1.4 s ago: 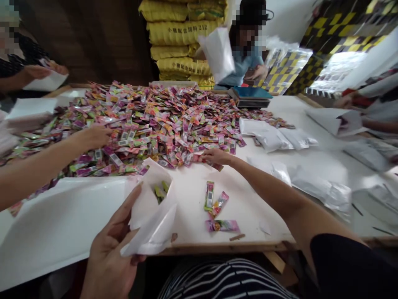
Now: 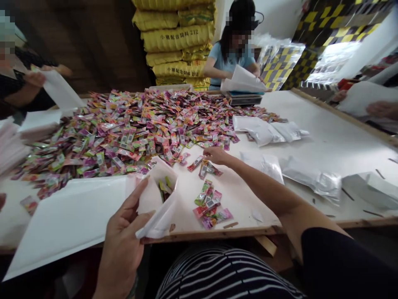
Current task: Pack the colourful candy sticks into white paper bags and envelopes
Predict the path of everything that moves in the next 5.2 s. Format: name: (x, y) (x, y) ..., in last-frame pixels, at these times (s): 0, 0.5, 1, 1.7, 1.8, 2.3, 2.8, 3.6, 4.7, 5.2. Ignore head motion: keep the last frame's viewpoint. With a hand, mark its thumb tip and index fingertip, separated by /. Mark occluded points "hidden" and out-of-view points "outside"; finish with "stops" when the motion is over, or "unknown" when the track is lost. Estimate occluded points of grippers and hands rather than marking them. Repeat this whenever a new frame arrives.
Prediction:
white padded envelope: (158, 201) (159, 202) (154, 203) (157, 196) (158, 195) (167, 201) (183, 184) (199, 167) (202, 164) (194, 182)
bunch of green candy sticks: (165, 189) (165, 190) (161, 187) (163, 184) (163, 184) (170, 196) hidden hidden hidden hidden
bunch of pink candy sticks: (211, 207) (211, 207) (209, 204) (209, 202) (208, 201) (207, 208) (211, 205) (226, 193) (215, 167) (191, 167)
right hand: (206, 158)/(204, 156) (212, 159)/(213, 161) (201, 174)/(197, 175) (191, 171)/(193, 166) (198, 177)/(200, 174) (202, 199)/(201, 200) (216, 221)/(198, 192) (234, 202)/(227, 194) (217, 173)/(216, 173) (201, 172)/(207, 175)

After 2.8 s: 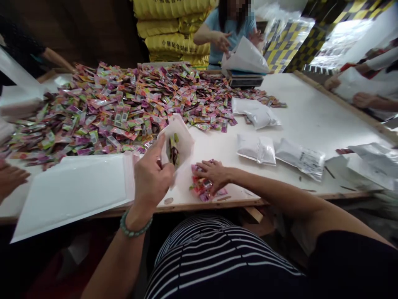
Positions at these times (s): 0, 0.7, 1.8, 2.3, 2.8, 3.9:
white padded envelope: (178, 156) (194, 142) (198, 140) (189, 156) (197, 158) (171, 163)
bunch of pink candy sticks: (205, 182) (219, 171) (210, 142) (187, 140) (199, 141) (173, 134)
right hand: (209, 195)/(193, 171) (226, 179)/(221, 172) (212, 148)/(211, 149) (197, 145)/(202, 149) (205, 149)/(208, 151) (187, 140)/(185, 147)

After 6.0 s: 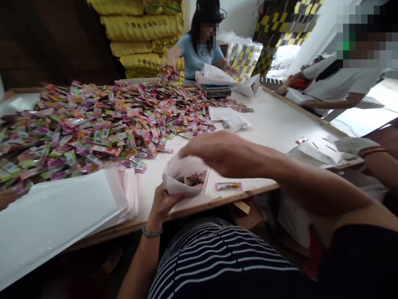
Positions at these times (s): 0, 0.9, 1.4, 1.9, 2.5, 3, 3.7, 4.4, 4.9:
white padded envelope: (186, 178) (191, 172) (197, 174) (202, 172) (204, 173) (196, 187) (202, 204) (208, 198) (205, 200)
bunch of pink candy sticks: (191, 179) (200, 175) hidden hidden hidden hidden hidden hidden hidden
left hand: (190, 194)/(185, 183) (191, 197)/(181, 177) (198, 198)/(186, 174) (199, 191)/(190, 164) (196, 193)/(195, 179) (173, 188)/(183, 190) (186, 174)/(186, 174) (191, 168)/(191, 164) (185, 170)/(184, 173)
right hand: (202, 159)/(190, 163) (227, 183)/(226, 184) (185, 185)/(192, 186) unknown

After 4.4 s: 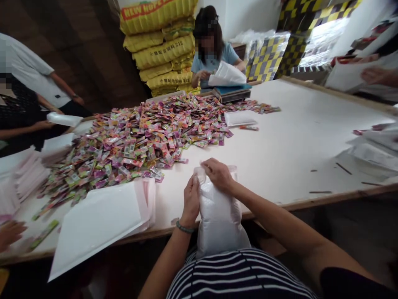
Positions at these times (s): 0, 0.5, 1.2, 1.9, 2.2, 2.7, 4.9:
white padded envelope: (219, 212) (221, 214) (221, 213) (225, 222) (228, 224) (217, 217) (238, 138)
stack of white padded envelopes: (103, 220) (103, 220) (103, 220) (103, 220) (103, 220) (103, 220) (92, 227)
left hand: (199, 179)/(201, 174) (195, 181)/(196, 183) (196, 188)/(194, 190) (186, 205)/(194, 196) (194, 212)/(195, 202) (196, 211)/(195, 206) (130, 230)/(115, 214)
right hand: (202, 165)/(200, 167) (280, 229)/(290, 240) (214, 181)/(220, 182) (227, 185)/(215, 186) (233, 205)/(220, 197) (217, 211)/(205, 202) (121, 208)/(125, 204)

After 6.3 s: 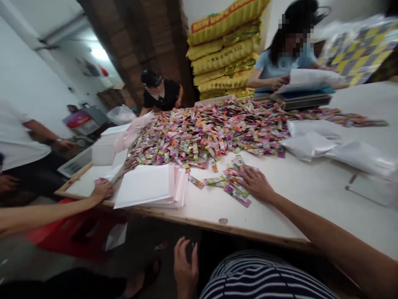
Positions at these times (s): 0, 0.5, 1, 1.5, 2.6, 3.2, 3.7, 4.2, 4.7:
stack of white padded envelopes: (151, 185) (151, 185) (151, 185) (151, 185) (134, 197) (136, 200) (141, 183) (140, 180) (140, 180)
bunch of mixed-colour candy sticks: hidden (237, 182) (243, 188) (233, 182) (212, 186) (206, 188) (203, 186) (209, 187) (207, 193)

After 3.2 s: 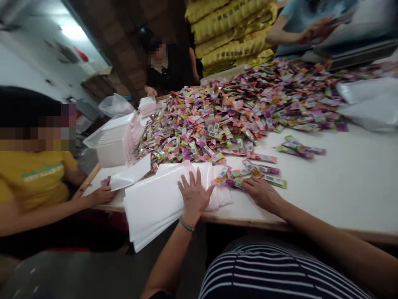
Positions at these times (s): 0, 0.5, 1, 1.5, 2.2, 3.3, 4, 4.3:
stack of white padded envelopes: (168, 199) (169, 180) (165, 176) stops
bunch of mixed-colour candy sticks: (252, 175) (246, 174) (255, 174) (254, 181) (262, 196) (257, 197) (267, 192) (265, 191)
left hand: (213, 185)/(199, 170) (211, 173)/(209, 163) (244, 180)/(242, 172) (238, 190)/(235, 186) (255, 195)/(257, 190) (256, 159)/(261, 160) (260, 191)/(265, 180) (271, 193)/(260, 167)
right hand: (250, 189)/(240, 188) (246, 177)/(240, 175) (280, 174)/(275, 170) (281, 185)/(271, 183) (286, 175)/(279, 174) (274, 155)/(270, 149) (267, 162)/(261, 160) (265, 160)/(260, 160)

